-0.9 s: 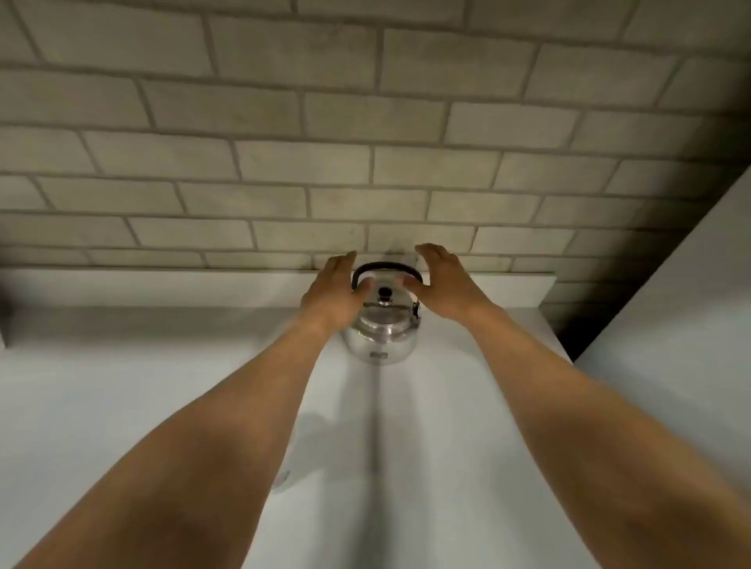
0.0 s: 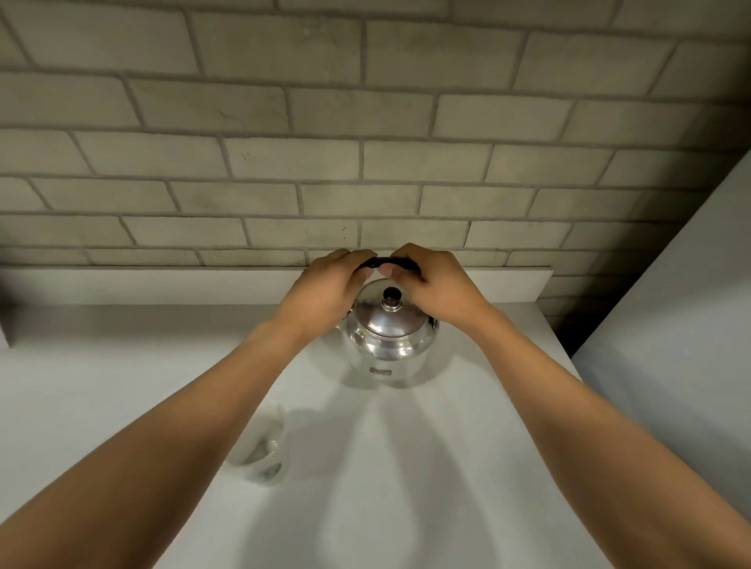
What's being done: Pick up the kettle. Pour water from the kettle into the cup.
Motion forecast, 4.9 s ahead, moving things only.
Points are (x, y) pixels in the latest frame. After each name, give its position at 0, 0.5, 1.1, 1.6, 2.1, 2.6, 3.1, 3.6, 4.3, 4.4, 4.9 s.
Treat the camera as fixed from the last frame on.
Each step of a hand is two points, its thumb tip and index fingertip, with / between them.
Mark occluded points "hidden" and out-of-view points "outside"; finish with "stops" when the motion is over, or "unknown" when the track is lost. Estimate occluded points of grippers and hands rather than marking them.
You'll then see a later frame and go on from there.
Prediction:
silver kettle with black handle: (388, 327) (387, 395) (372, 434) (368, 435) (375, 429) (380, 422) (382, 420) (380, 415) (377, 408) stops
left hand: (365, 268)/(373, 254) (393, 437)/(373, 367) (386, 447)/(338, 375) (367, 438)/(319, 375) (367, 428)/(332, 375) (365, 413)/(343, 371) (365, 409)/(341, 364) (360, 406)/(341, 367) (350, 406)/(331, 355) stops
right hand: (386, 264)/(390, 271) (374, 323)/(381, 321) (325, 355)/(336, 339) (266, 369)/(285, 344) (248, 379)/(258, 351) (240, 376)/(261, 352) (234, 373)/(249, 348) (229, 374)/(244, 349) (235, 362)/(245, 340) stops

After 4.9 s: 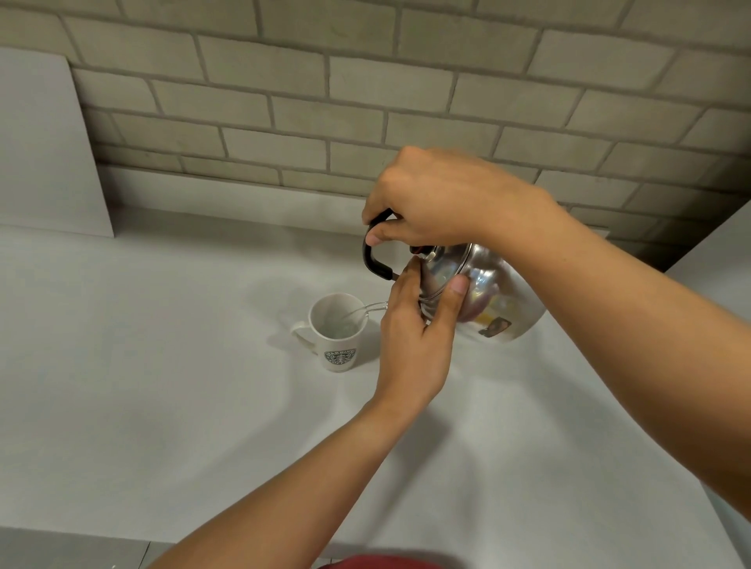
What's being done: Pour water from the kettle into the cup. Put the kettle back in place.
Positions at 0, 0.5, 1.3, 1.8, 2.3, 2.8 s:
silver kettle with black handle: (475, 284) (470, 293) (458, 315) (459, 316) (437, 250) (430, 241)
left hand: (461, 273)/(434, 248) (456, 280)/(427, 258) (434, 305)/(424, 302) (425, 254)/(437, 236) (409, 200)/(418, 190) (407, 203)/(412, 199)
right hand: (363, 233)/(365, 222) (363, 237)/(368, 227) (446, 238)/(444, 227) (468, 247)/(463, 238) (483, 213)/(477, 207) (465, 211)/(461, 211)

